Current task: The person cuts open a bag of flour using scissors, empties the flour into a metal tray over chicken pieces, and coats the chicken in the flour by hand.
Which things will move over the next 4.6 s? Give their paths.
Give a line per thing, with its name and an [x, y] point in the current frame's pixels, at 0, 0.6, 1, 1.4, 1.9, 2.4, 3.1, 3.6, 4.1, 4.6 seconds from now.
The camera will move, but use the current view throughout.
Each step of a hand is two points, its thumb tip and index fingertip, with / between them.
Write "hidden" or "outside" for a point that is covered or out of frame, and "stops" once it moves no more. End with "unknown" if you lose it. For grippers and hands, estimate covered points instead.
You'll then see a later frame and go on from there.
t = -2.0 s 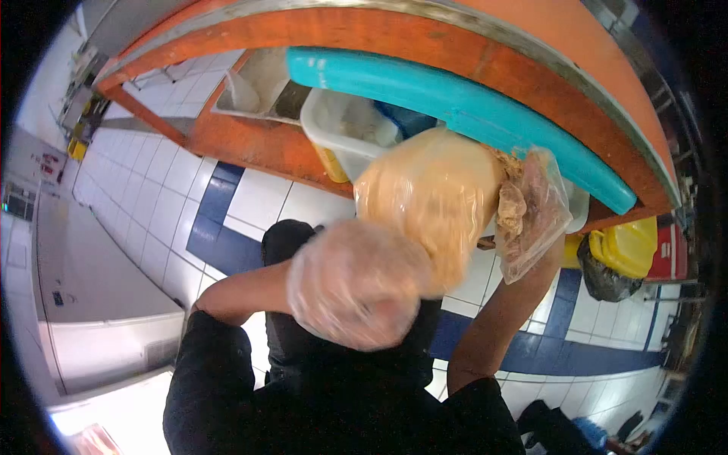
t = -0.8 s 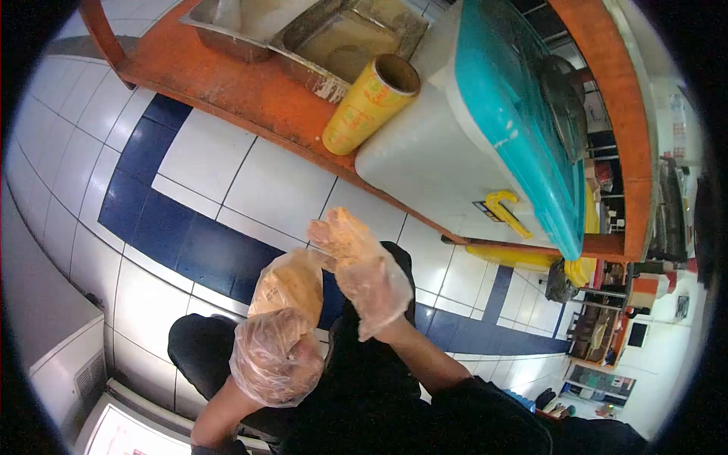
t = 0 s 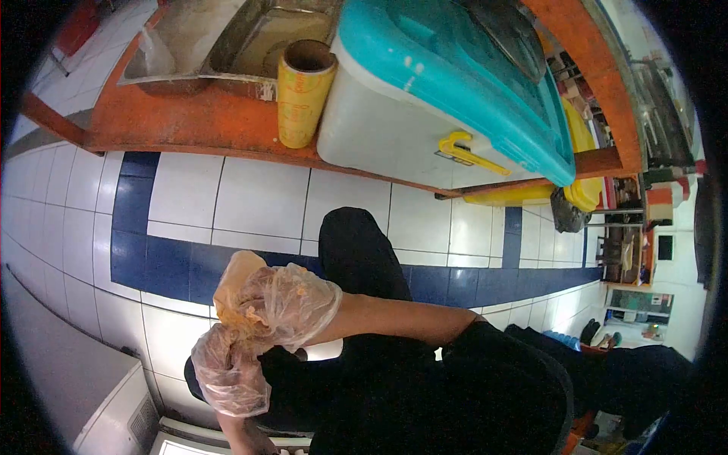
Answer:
clear plastic bag of flour: [240, 290] [398, 251] hidden hidden hidden hidden hidden hidden hidden hidden
left hand: [247, 344]/[232, 329] [388, 285]/[356, 262] unknown
right hand: [280, 347]/[253, 310] [372, 306]/[377, 264] unknown

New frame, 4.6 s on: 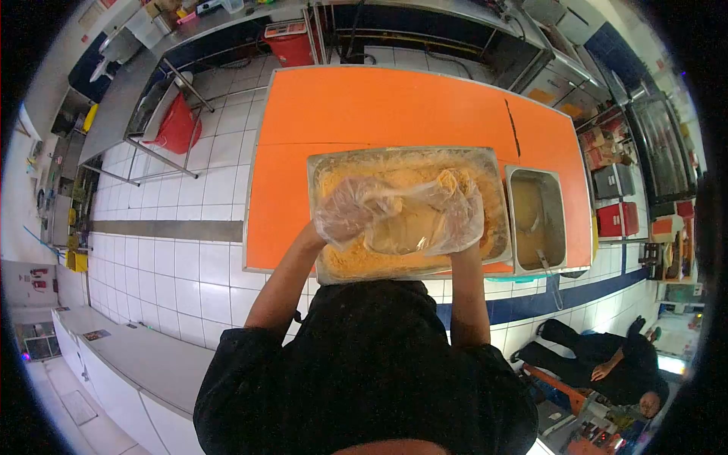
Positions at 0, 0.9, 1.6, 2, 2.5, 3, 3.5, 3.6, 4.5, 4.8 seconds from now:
clear plastic bag of flour: [405, 225] [431, 240] [412, 242] [413, 253] [406, 238] [401, 257] [392, 264] [390, 264] [392, 269] [380, 261]
left hand: [386, 208]/[390, 190] [410, 227]/[413, 208] [378, 211]/[384, 178] [373, 195]/[387, 170] [375, 195]/[382, 176] [391, 210]/[401, 190] [380, 208]/[388, 190] [380, 212]/[390, 196] [392, 220]/[400, 206] [381, 229]/[389, 218]
right hand: [454, 189]/[451, 172] [465, 199]/[460, 180] [452, 249]/[463, 226] [448, 250]/[454, 231] [453, 225]/[453, 218] [441, 231]/[447, 220] [430, 248]/[437, 243] [425, 246]/[433, 229] [416, 252]/[425, 242] [418, 238]/[431, 223]

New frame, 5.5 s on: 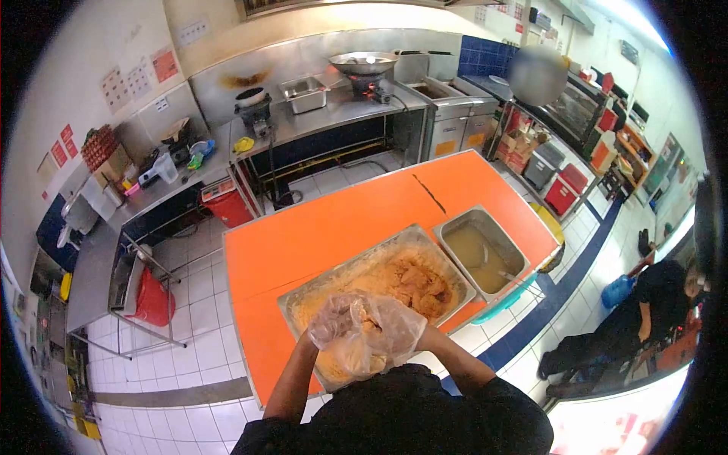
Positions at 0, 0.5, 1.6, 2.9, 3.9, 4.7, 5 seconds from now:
clear plastic bag of flour: [355, 350] [372, 337] [365, 342] [390, 325] [303, 336] [192, 332] [184, 296]
left hand: [347, 309]/[357, 295] [347, 319]/[350, 300] [363, 332]/[361, 317] [382, 332]/[384, 315] [249, 336]/[248, 331] [135, 342]/[138, 343] [128, 291]/[130, 292]
right hand: [365, 332]/[359, 313] [382, 313]/[389, 300] [374, 323]/[374, 308] [387, 316]/[387, 305] [302, 303]/[306, 287] [183, 295]/[195, 295] [182, 264]/[192, 267]

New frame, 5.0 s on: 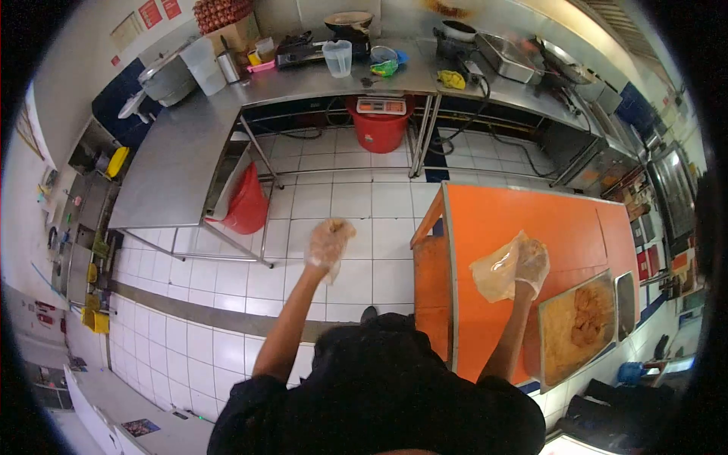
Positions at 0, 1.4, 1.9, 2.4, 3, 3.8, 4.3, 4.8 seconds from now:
clear plastic bag of flour: [497, 272] [495, 209] [506, 219] [507, 215] [506, 215] [507, 216] [507, 224] [509, 226]
black-handled scissors: [371, 81] [359, 97] [463, 188] [499, 216] [513, 214] [517, 207] stops
left hand: [350, 224]/[350, 226] [363, 90]/[361, 92] [464, 174]/[465, 173] [486, 202]/[489, 197] [500, 204]/[501, 203] [509, 199]/[508, 197] [512, 197]/[512, 197] [516, 202]/[514, 200]
right hand: [528, 239]/[530, 244] [518, 209]/[520, 208] [526, 206]/[528, 213] [528, 203]/[531, 212] [528, 206]/[534, 211] [531, 208]/[534, 214] [513, 229]/[517, 237] [520, 234]/[522, 236]

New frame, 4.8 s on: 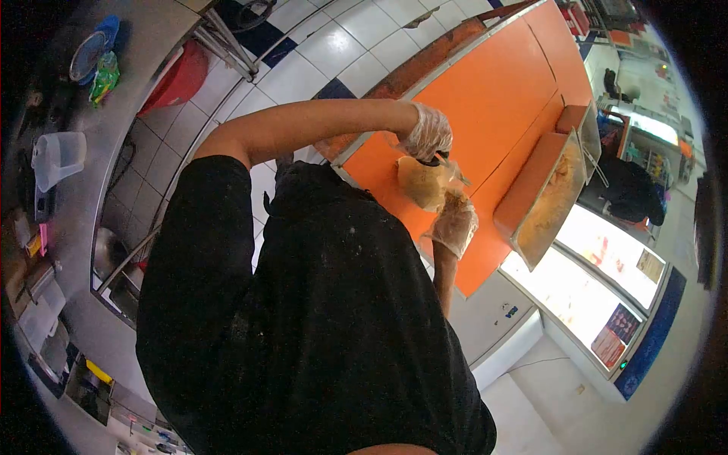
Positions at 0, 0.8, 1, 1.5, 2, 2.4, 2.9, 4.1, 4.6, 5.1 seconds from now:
clear plastic bag of flour: [428, 184] [471, 251] [481, 264] [476, 284] [499, 256] [561, 233] [561, 189] [586, 143] [579, 151] [579, 149]
black-handled scissors: [441, 162] [429, 157] [430, 146] [382, 93] stops
left hand: [426, 154]/[421, 148] [421, 152]/[417, 146] [418, 147]/[417, 139] [438, 236]/[455, 202] [477, 268]/[492, 241] [543, 246]/[540, 221] [560, 202]/[550, 187] [602, 161]/[601, 149] [589, 165]/[585, 155] [595, 164]/[592, 156]
right hand: [450, 199]/[453, 192] [486, 278]/[488, 274] [491, 289]/[494, 287] [486, 290]/[489, 292] [511, 273]/[515, 270] [578, 255]/[572, 248] [574, 184]/[559, 175] [583, 114]/[577, 109] [581, 126]/[576, 125] [575, 124]/[571, 120]

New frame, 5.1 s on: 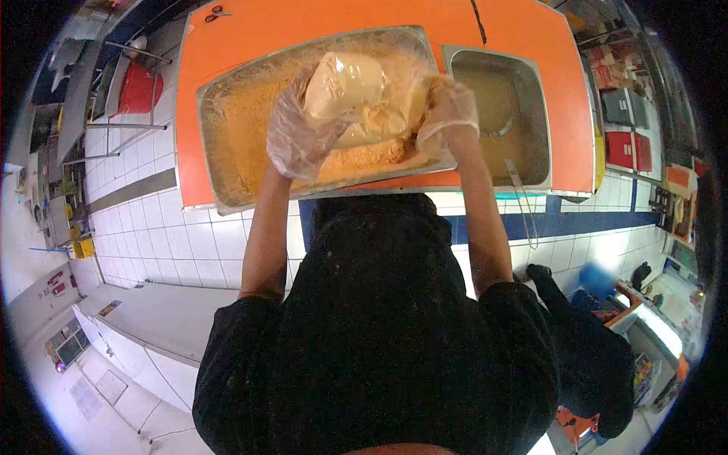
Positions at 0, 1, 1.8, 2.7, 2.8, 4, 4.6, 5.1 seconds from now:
clear plastic bag of flour: [364, 97] [357, 54] [377, 93] [323, 73] [339, 51] [326, 62] [389, 97] [326, 112]
left hand: [355, 109]/[327, 68] [344, 77]/[316, 36] [360, 111]/[333, 66] [307, 95]/[266, 62] [320, 75]/[283, 48] [301, 81]/[276, 53] [363, 117]/[341, 75] [289, 118]/[284, 102]
right hand: [429, 87]/[427, 84] [441, 46]/[440, 39] [438, 98]/[442, 91] [419, 58]/[416, 49] [435, 34]/[434, 28] [426, 56]/[428, 50] [457, 84]/[462, 84] [406, 85]/[411, 82]

